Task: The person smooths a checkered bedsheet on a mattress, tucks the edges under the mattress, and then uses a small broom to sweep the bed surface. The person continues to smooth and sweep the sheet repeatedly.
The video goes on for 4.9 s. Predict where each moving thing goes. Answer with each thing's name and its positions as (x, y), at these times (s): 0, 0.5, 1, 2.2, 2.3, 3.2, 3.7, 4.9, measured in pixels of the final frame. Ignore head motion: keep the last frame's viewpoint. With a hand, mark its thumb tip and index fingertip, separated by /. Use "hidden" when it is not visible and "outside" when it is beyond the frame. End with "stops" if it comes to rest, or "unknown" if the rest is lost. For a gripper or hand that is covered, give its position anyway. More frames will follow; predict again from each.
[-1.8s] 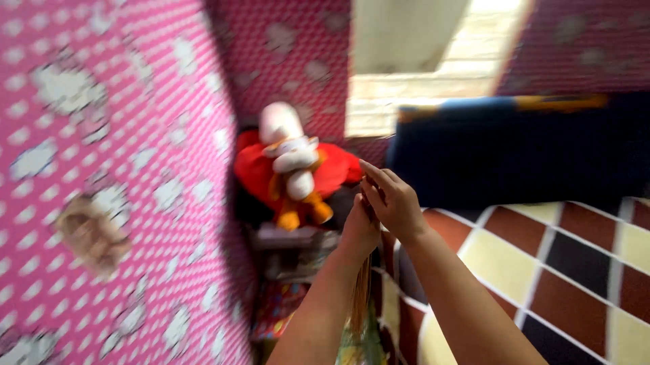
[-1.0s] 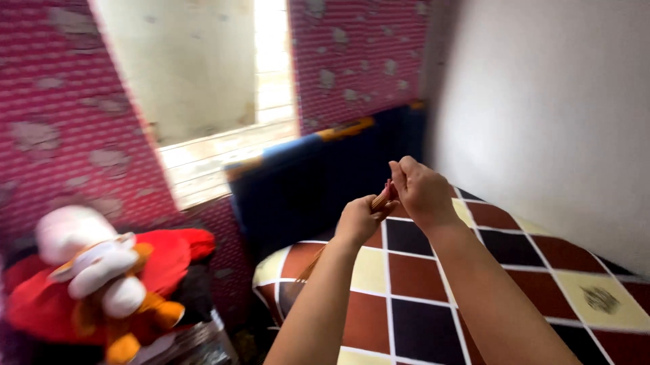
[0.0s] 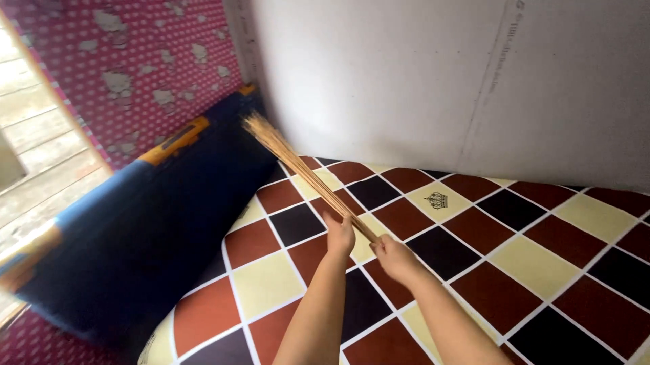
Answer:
small stick broom: (313, 180) (344, 183) (356, 198) (340, 198) (346, 196) (368, 194) (316, 220) (276, 306)
left hand: (349, 217)/(324, 212) (378, 223)/(361, 220) (375, 224)/(362, 216) (353, 229)/(343, 224) (356, 227)/(345, 224) (361, 228)/(350, 226) (354, 237)/(346, 234) (323, 332)/(318, 326)
right hand: (376, 250)/(376, 252) (386, 242)/(385, 245) (379, 243)/(380, 240) (382, 220)/(381, 217) (387, 222)/(390, 223) (397, 221)/(399, 221) (364, 250)/(360, 249) (347, 320)/(342, 323)

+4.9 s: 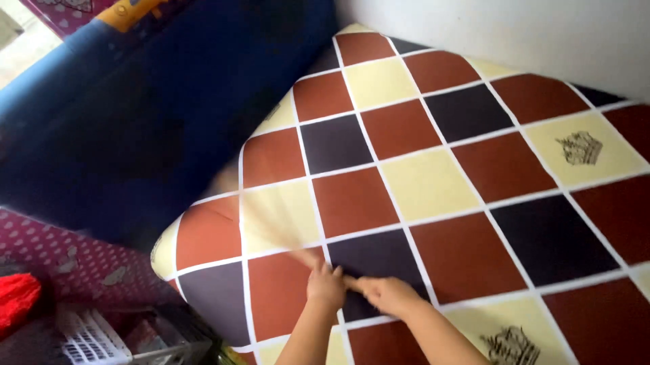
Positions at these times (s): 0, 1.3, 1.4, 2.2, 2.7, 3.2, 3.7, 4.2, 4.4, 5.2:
small stick broom: (289, 243) (397, 212) (408, 200) (494, 141) (498, 154) (570, 174) (604, 221) outside (563, 232) (616, 325)
left hand: (341, 284)/(338, 273) (477, 267)/(459, 244) (480, 250)/(461, 228) (508, 201)/(491, 181) (510, 203)/(494, 182) (537, 210)/(524, 210) (577, 241)/(556, 257) outside/(625, 309) (577, 306)/(563, 267) outside
right hand: (370, 294)/(363, 292) (489, 299)/(484, 280) (490, 281)/(486, 264) (561, 196)/(562, 205) (590, 213)/(594, 219) (557, 244)/(563, 242) (557, 290)/(549, 279) outside/(612, 362) (557, 333)/(549, 323) outside

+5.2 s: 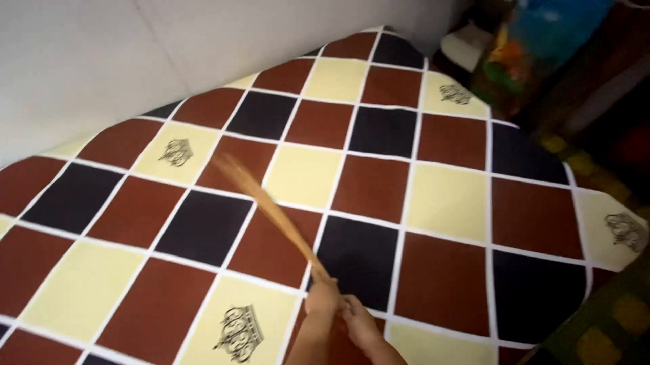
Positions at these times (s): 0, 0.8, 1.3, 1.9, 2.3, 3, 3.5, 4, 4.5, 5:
small stick broom: (285, 226) (443, 160) (455, 99) (544, 7) outside outside outside (489, 19) (418, 41) (378, 50)
left hand: (335, 278)/(310, 268) (489, 213)/(473, 211) (508, 147)/(488, 150) (569, 47)/(547, 56) outside outside outside/(544, 16) (510, 32)/(488, 37) (444, 57)/(423, 62) (398, 72)/(380, 80)
right hand: (342, 302)/(339, 301) (516, 251)/(507, 247) (551, 191)/(537, 196) outside outside outside outside/(635, 0) (545, 35)/(530, 46) (481, 47)/(459, 50) (445, 42)/(425, 46)

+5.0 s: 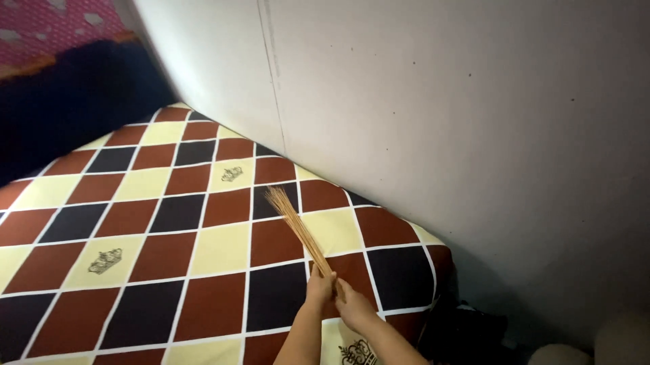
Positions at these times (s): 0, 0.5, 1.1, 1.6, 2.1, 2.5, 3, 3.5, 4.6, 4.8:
small stick broom: (308, 240) (372, 243) (348, 230) (321, 233) (309, 244) (315, 245) (336, 248) (312, 253) (374, 278) (366, 294)
left hand: (332, 275)/(320, 264) (380, 271)/(376, 270) (363, 257)/(351, 250) (341, 259)/(329, 257) (331, 275)/(326, 271) (335, 280)/(330, 275) (327, 276)/(326, 281) (304, 297)/(302, 298) (326, 308)/(328, 308) (319, 325)/(324, 318)
right hand: (338, 297)/(338, 282) (380, 294)/(383, 277) (369, 282)/(370, 259) (350, 285)/(349, 266) (335, 286)/(336, 279) (338, 297)/(341, 289) (339, 294)/(333, 292) (324, 276)/(324, 280) (358, 289)/(359, 285) (342, 316)/(350, 311)

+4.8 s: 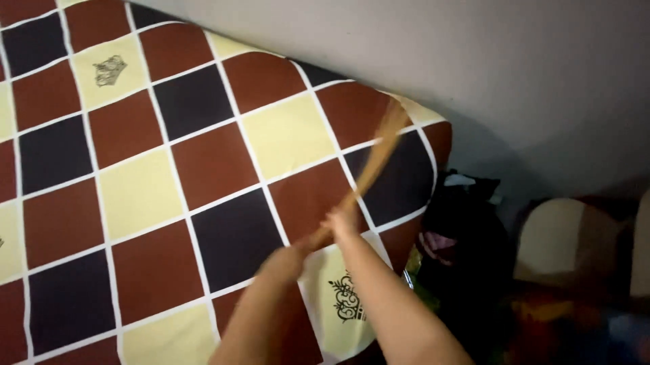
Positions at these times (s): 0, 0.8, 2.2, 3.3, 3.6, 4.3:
small stick broom: (350, 198) (286, 178) (220, 176) (147, 364) outside outside
left hand: (302, 263)/(306, 250) (301, 217)/(303, 212) (272, 200)/(254, 198) (229, 322)/(230, 321) (222, 364)/(216, 349) outside
right hand: (326, 218)/(333, 210) (295, 198)/(294, 187) (273, 212)/(268, 207) (240, 335)/(237, 325) outside/(240, 353) outside

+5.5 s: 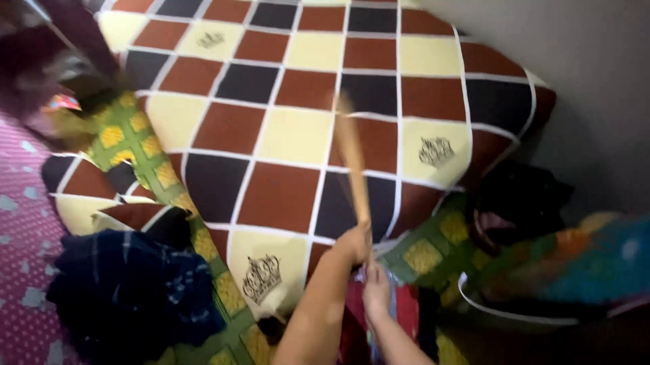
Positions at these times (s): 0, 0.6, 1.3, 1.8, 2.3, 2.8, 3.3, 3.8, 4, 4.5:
small stick broom: (359, 193) (405, 231) (378, 260) (344, 289) (326, 241) (248, 224) (161, 178) (216, 242) (163, 254) (181, 244)
left hand: (366, 228)/(367, 237) (395, 286)/(393, 271) (389, 301)/(379, 287) (375, 349)/(396, 316) (351, 312)/(361, 296) (299, 245)/(307, 241) (232, 209)/(233, 189) (250, 252)/(257, 249) (222, 258)/(230, 249) (233, 244)/(233, 240)
right hand: (371, 267)/(365, 267) (387, 302)/(386, 299) (391, 333)/(393, 317) (403, 359)/(399, 334) (366, 313)/(365, 299) (309, 265)/(308, 249) (228, 217)/(231, 211) (229, 240)/(237, 234) (215, 252)/(219, 242) (190, 263)/(190, 248)

